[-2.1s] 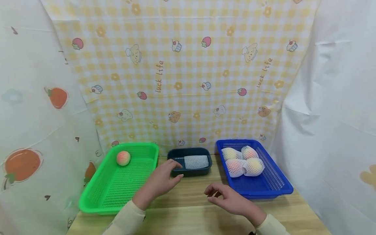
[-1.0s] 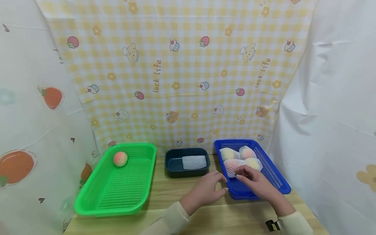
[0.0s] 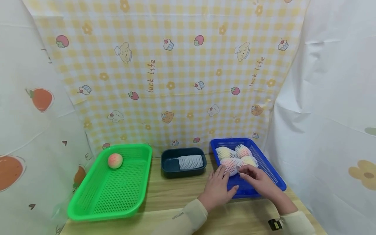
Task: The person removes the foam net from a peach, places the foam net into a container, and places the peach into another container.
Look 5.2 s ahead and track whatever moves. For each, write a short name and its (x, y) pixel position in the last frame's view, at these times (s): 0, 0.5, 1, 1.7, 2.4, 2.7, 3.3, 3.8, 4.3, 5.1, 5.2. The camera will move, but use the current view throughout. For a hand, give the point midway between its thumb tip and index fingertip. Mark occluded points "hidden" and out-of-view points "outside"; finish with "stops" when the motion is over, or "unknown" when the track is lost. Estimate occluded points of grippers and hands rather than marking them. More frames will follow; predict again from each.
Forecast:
yellow-pink peach: (248, 163) (247, 165) (247, 165) (244, 166) (244, 166) (243, 166) (245, 162) (247, 159) (239, 158) (219, 165) (215, 166)
white foam net: (247, 163) (245, 166) (245, 166) (243, 166) (243, 167) (242, 167) (244, 162) (246, 160) (237, 159) (218, 165) (213, 167)
right hand: (238, 174) (245, 169) (246, 162) (243, 165) (244, 168) (243, 166) (247, 162) (248, 160) (238, 160) (216, 165) (212, 167)

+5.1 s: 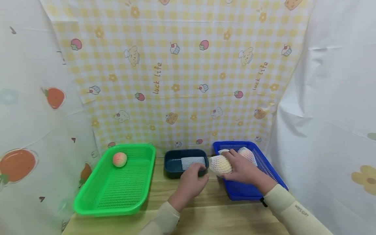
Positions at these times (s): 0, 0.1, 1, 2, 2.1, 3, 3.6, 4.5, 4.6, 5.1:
yellow-pink peach: (222, 165) (217, 167) (194, 175) (185, 197) (185, 197) (186, 194) stops
white foam net: (220, 165) (216, 167) (192, 176) (183, 197) (183, 197) (186, 194) stops
left hand: (205, 173) (200, 172) (174, 171) (173, 176) (173, 176) (174, 177) (173, 179) stops
right hand: (218, 166) (214, 168) (189, 177) (181, 199) (181, 198) (184, 193) (192, 184) (189, 191) (188, 192) (185, 192)

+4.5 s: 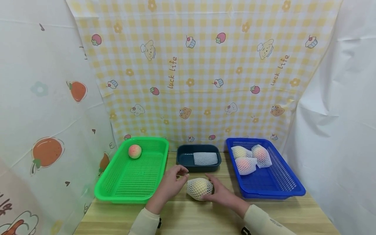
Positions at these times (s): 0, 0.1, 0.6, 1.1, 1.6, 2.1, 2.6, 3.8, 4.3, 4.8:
yellow-pink peach: (200, 189) (200, 189) (199, 188) (200, 185) (203, 176) (203, 178) (201, 180) (197, 176) (193, 173) (192, 174)
white foam net: (200, 189) (200, 189) (199, 188) (200, 185) (203, 176) (203, 177) (202, 179) (199, 176) (198, 172) (199, 172)
right hand: (201, 186) (200, 186) (197, 187) (198, 183) (202, 175) (200, 178) (200, 179) (196, 178) (200, 175) (203, 177)

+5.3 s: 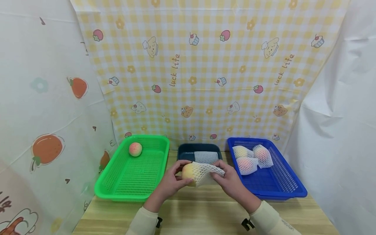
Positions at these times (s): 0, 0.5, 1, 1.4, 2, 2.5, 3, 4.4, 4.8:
yellow-pink peach: (192, 174) (186, 172) (185, 169) stops
white foam net: (205, 172) (208, 160) (199, 146) (191, 146) (186, 147) (188, 154) (190, 156) (195, 157) (195, 157)
left hand: (190, 171) (185, 170) (183, 167) (183, 165) (179, 164) (180, 164) (180, 164) (180, 163) (182, 165)
right hand: (209, 172) (211, 157) (201, 144) (191, 143) (187, 145) (192, 157) (193, 161) (199, 158) (205, 165)

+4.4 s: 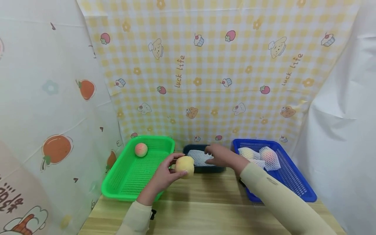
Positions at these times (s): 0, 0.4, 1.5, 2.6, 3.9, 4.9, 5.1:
yellow-pink peach: (185, 166) (187, 168) (183, 174) (158, 152) (153, 143) (155, 150) (155, 150)
left hand: (184, 164) (187, 166) (184, 174) (158, 151) (150, 142) (154, 148) (153, 148)
right hand: (204, 159) (210, 167) (211, 184) (210, 193) (211, 197) (212, 200) (213, 200)

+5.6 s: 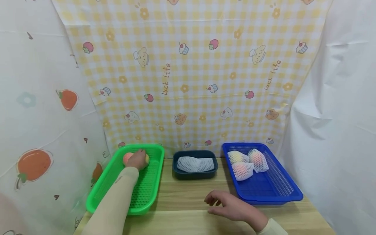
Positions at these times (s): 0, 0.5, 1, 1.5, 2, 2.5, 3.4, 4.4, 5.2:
left hand: (143, 157) (145, 153) (175, 151) (209, 168) (229, 177) (244, 182) stops
right hand: (205, 208) (205, 208) (208, 202) (230, 184) (241, 178) (247, 176) (240, 168) (235, 174) (235, 175)

